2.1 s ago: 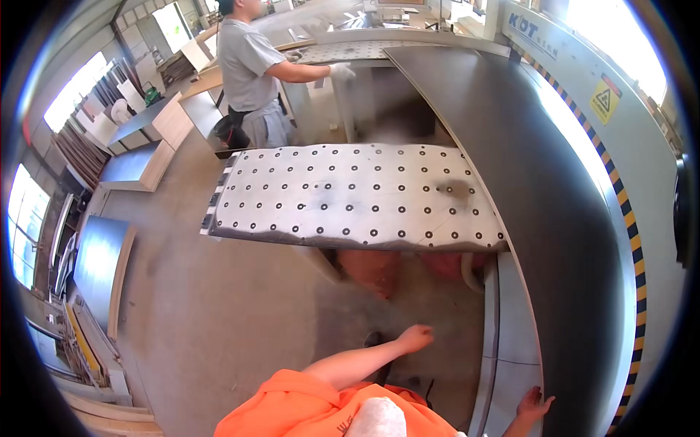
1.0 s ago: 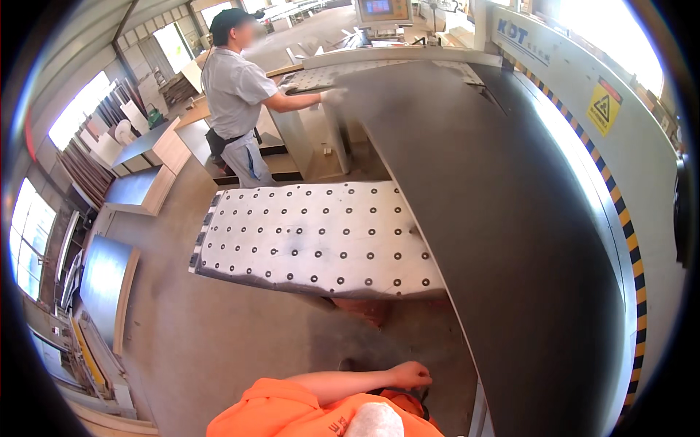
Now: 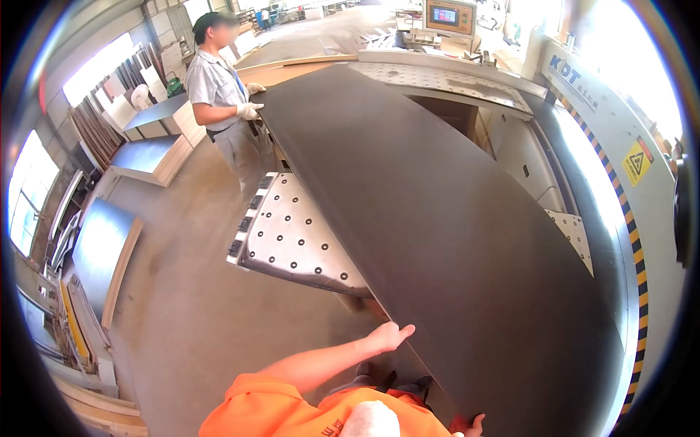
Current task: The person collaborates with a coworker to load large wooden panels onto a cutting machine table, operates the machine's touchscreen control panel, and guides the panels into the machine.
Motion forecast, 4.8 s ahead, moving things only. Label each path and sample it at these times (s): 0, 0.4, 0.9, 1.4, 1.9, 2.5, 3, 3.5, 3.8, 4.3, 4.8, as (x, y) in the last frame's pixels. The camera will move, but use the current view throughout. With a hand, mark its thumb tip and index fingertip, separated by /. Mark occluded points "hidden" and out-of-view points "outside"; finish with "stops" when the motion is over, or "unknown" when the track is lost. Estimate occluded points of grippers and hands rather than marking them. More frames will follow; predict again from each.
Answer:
large black wooden panel: (443, 219) (426, 192) (435, 157) (447, 132) (420, 108) (359, 91) (359, 91) (359, 91) (359, 91) (351, 74) (413, 99)
left hand: (416, 325)/(392, 345) (402, 272)/(390, 291) (419, 215)/(413, 232) (446, 169)/(444, 180) (425, 152)/(411, 151) (286, 316)/(272, 311) (197, 367)/(193, 362) (195, 262)/(196, 261) (211, 192)/(212, 191) (316, 98)/(320, 94) (370, 87)/(369, 81)
right hand: (486, 405)/(469, 413) (527, 383)/(512, 389) (552, 308)/(544, 315) (559, 224)/(557, 230) (532, 161)/(532, 166) (417, 154)/(415, 154) (315, 198)/(322, 180) (303, 177)/(310, 188) (302, 180)/(308, 190) (309, 183)/(310, 190) (447, 148)/(446, 154)

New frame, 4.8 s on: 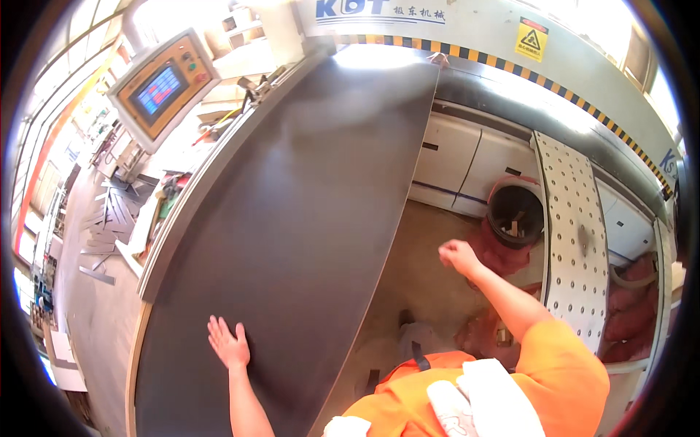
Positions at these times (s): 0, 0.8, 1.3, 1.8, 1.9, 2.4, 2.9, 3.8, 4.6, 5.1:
large black wooden panel: (284, 257) (309, 219) (306, 202) (305, 223) (304, 222) (298, 231) (295, 237) (255, 340) (208, 381) (193, 415)
left hand: (238, 326)/(219, 319) (278, 231)/(260, 234) (245, 107)/(233, 101) (206, 84)/(192, 78) (204, 83)/(192, 78) (170, 93)/(159, 92) (252, 224)/(246, 219) (420, 357)/(418, 359) outside outside
right hand: (440, 252)/(440, 255) (420, 121)/(410, 129) (424, 111)/(419, 119) (427, 109)/(425, 123) (428, 109)/(427, 123) (425, 108)/(425, 119) (423, 110)/(421, 120) (385, 149)/(378, 132) outside outside

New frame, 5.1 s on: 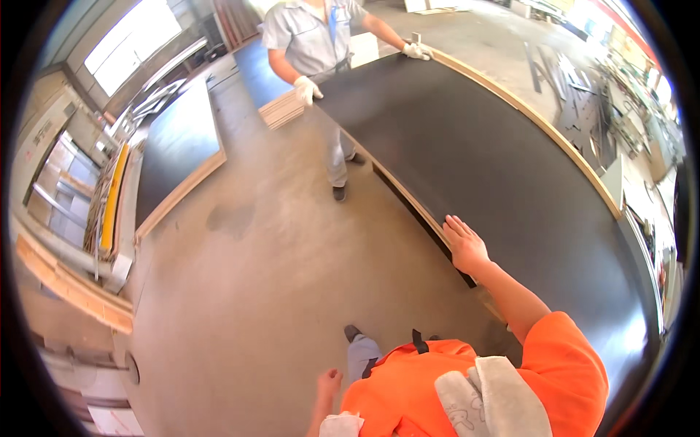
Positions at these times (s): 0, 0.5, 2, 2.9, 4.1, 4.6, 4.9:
large black wooden panel: (514, 186) (494, 178) (494, 178) (494, 178) (427, 223) (358, 292) (314, 352)
left hand: (341, 372)/(336, 369) (278, 312)/(279, 311) (279, 177)/(280, 179) (265, 216)/(267, 216) (263, 125)/(271, 117) (201, 187)/(203, 193) (167, 244)/(169, 248)
right hand: (454, 245)/(447, 222) (406, 268)/(398, 257) (313, 267)/(319, 269) (305, 320)/(311, 320) (265, 192)/(268, 191) (183, 272)/(186, 269) (157, 319)/(161, 316)

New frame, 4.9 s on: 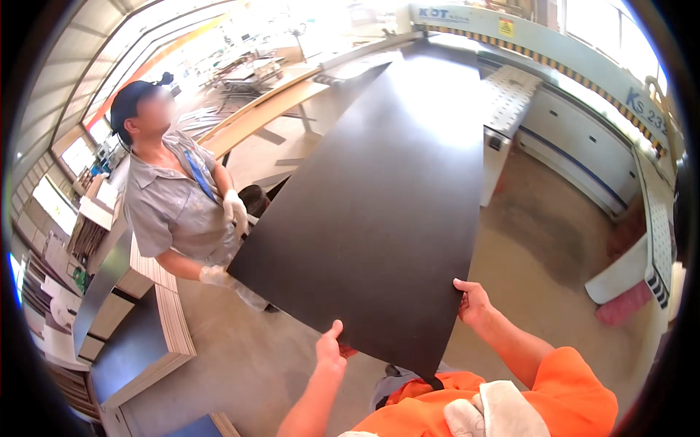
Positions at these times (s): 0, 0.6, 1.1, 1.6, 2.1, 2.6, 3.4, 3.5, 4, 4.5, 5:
large black wooden panel: (399, 169) (487, 189) (531, 206) (573, 205) (601, 194) (575, 174) (559, 160) (555, 155) (523, 144) (489, 136) (461, 117)
left hand: (339, 320)/(347, 324) (527, 373)/(530, 372) (473, 373)/(454, 374) (600, 348)/(590, 354) (641, 332)/(631, 342) (601, 203)/(599, 209) (616, 175)/(616, 182) (613, 169)/(614, 176) (592, 151)/(590, 153) (570, 122)/(570, 129) (527, 104)/(533, 114)
right hand: (455, 282)/(449, 285) (574, 364)/(568, 365) (612, 346)/(606, 347) (652, 307)/(648, 306) (654, 325)/(657, 319) (656, 298)/(659, 283) (647, 206)/(647, 205) (637, 191)/(635, 195) (619, 160)/(616, 162) (594, 128)/(592, 132) (568, 102)/(569, 109)

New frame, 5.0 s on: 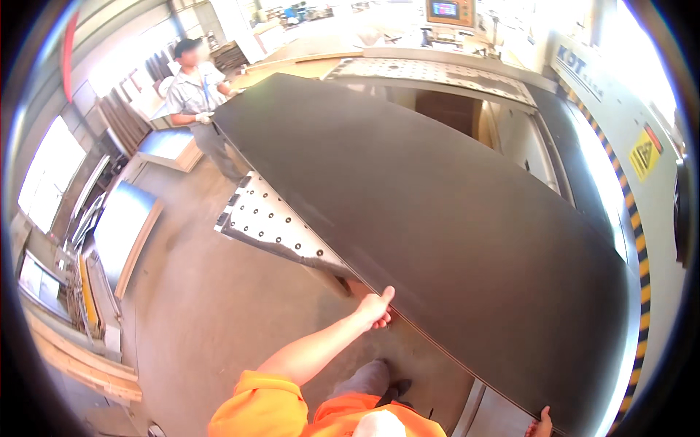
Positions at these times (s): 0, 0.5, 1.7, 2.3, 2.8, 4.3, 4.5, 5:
large black wooden panel: (427, 213) (402, 183) (404, 104) (355, 82) (355, 82) (386, 108) (372, 119) (355, 121)
left hand: (388, 289)/(384, 312) (420, 258)/(418, 277) (339, 236)/(319, 227) (350, 265)/(336, 254) (206, 286)/(206, 286) (333, 89)/(337, 85) (357, 84)/(359, 79) (356, 84)/(351, 82)
right hand: (543, 406)/(530, 412) (578, 338)/(573, 344) (545, 160)/(543, 168) (338, 185)/(338, 177) (315, 183)/(322, 169) (350, 139)/(351, 143) (398, 135)/(401, 140) (491, 125)/(490, 131)

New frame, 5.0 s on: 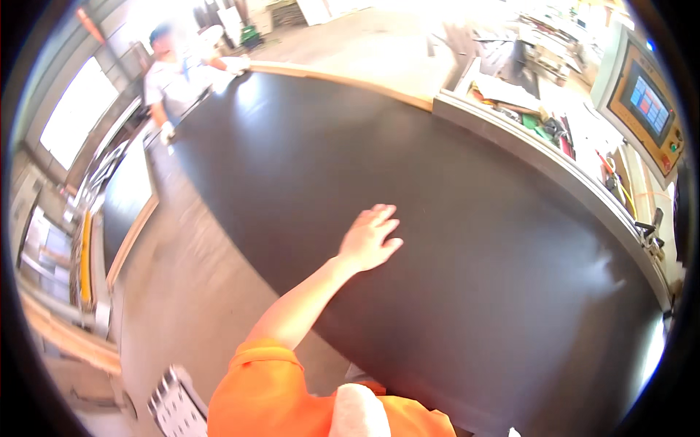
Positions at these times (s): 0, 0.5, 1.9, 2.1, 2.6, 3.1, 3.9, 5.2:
large black wooden panel: (394, 229) (423, 236) (504, 291) (504, 295) (527, 328) (478, 270) (411, 221) (391, 193)
left hand: (398, 243)/(392, 221) (397, 364)/(397, 358) (665, 176)/(666, 158) (663, 172)/(663, 154) (622, 222)/(628, 199) (379, 349)/(359, 343) (402, 355)/(403, 351) (356, 423)/(347, 415)
right hand: outside (579, 428)/(574, 424) outside outside outside unknown

